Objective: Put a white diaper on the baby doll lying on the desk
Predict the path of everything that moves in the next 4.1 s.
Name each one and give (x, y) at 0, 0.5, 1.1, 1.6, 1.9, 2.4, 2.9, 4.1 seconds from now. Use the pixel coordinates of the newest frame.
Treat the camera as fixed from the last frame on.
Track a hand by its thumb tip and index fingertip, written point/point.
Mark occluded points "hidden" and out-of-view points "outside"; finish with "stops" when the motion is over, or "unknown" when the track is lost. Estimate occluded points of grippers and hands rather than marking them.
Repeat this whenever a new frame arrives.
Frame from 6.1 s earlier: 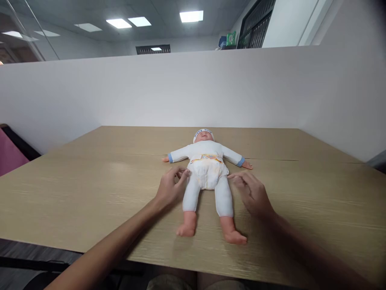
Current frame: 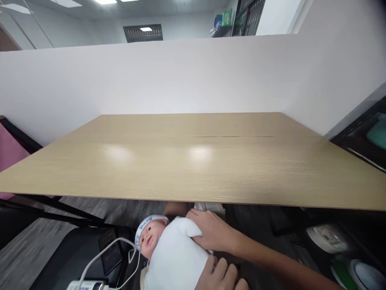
baby doll in white outfit: (181, 267) (213, 253) (219, 214) (208, 172) (203, 153) (200, 135) (201, 135) (200, 132)
right hand: (196, 234)/(189, 227) (233, 222)/(227, 203) (247, 189)/(249, 181) (232, 163)/(233, 158) (226, 148)/(226, 142) (220, 135)/(224, 132) (225, 136)/(226, 129) (228, 155)/(227, 143)

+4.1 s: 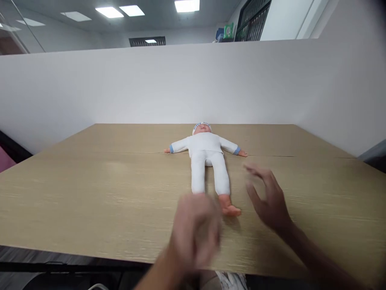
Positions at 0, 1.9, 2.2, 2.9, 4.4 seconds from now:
baby doll in white outfit: (206, 150) (206, 150) (206, 150) (206, 150) (193, 141)
white diaper with orange print: (231, 282) (218, 259) (217, 260) (216, 270) (206, 183)
right hand: (247, 190)/(246, 172) (228, 280)/(222, 256) (210, 263)/(202, 229) (208, 267)/(201, 229) (209, 161)/(206, 160)

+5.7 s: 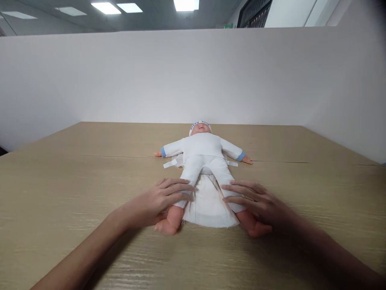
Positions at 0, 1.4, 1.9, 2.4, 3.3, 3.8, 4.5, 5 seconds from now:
baby doll in white outfit: (204, 156) (206, 170) stops
white diaper with orange print: (208, 201) (209, 180) (205, 161) (206, 180) (207, 186) (206, 190) (207, 184) (204, 184)
left hand: (170, 206)/(195, 202) (199, 177)/(199, 176) unknown
right hand: (242, 206)/(226, 201) (232, 180)/(229, 186) (214, 143)/(212, 149) (224, 160)/(221, 163) (239, 183)/(249, 189) (218, 161)/(227, 169) (227, 190)/(220, 166) (222, 180)/(215, 161)

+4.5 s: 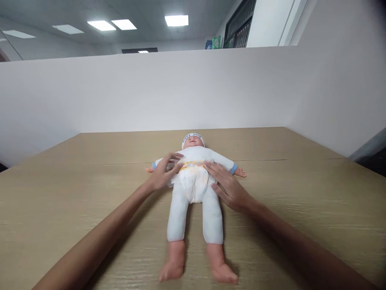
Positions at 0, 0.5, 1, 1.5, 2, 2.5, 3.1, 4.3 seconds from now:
left hand: (183, 165)/(183, 159) (166, 181)/(160, 182) (161, 171)/(156, 180) (183, 160)/(182, 172) (182, 172)/(178, 168) (193, 219)/(187, 219) (194, 202)/(183, 207) (192, 200)/(184, 192)
right hand: (211, 186)/(204, 166) (205, 177)/(199, 162) (178, 172)/(184, 167) (181, 170)/(188, 172) (191, 162)/(193, 164) (202, 218)/(202, 218) (202, 206)/(204, 207) (206, 198)/(209, 198)

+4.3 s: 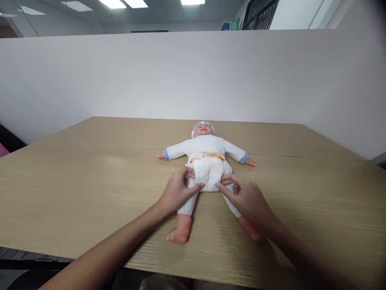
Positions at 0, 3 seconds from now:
baby doll in white outfit: (207, 159) outside
white diaper with orange print: (209, 172) outside
left hand: (204, 184)/(196, 176) outside
right hand: (218, 183)/(220, 184) outside

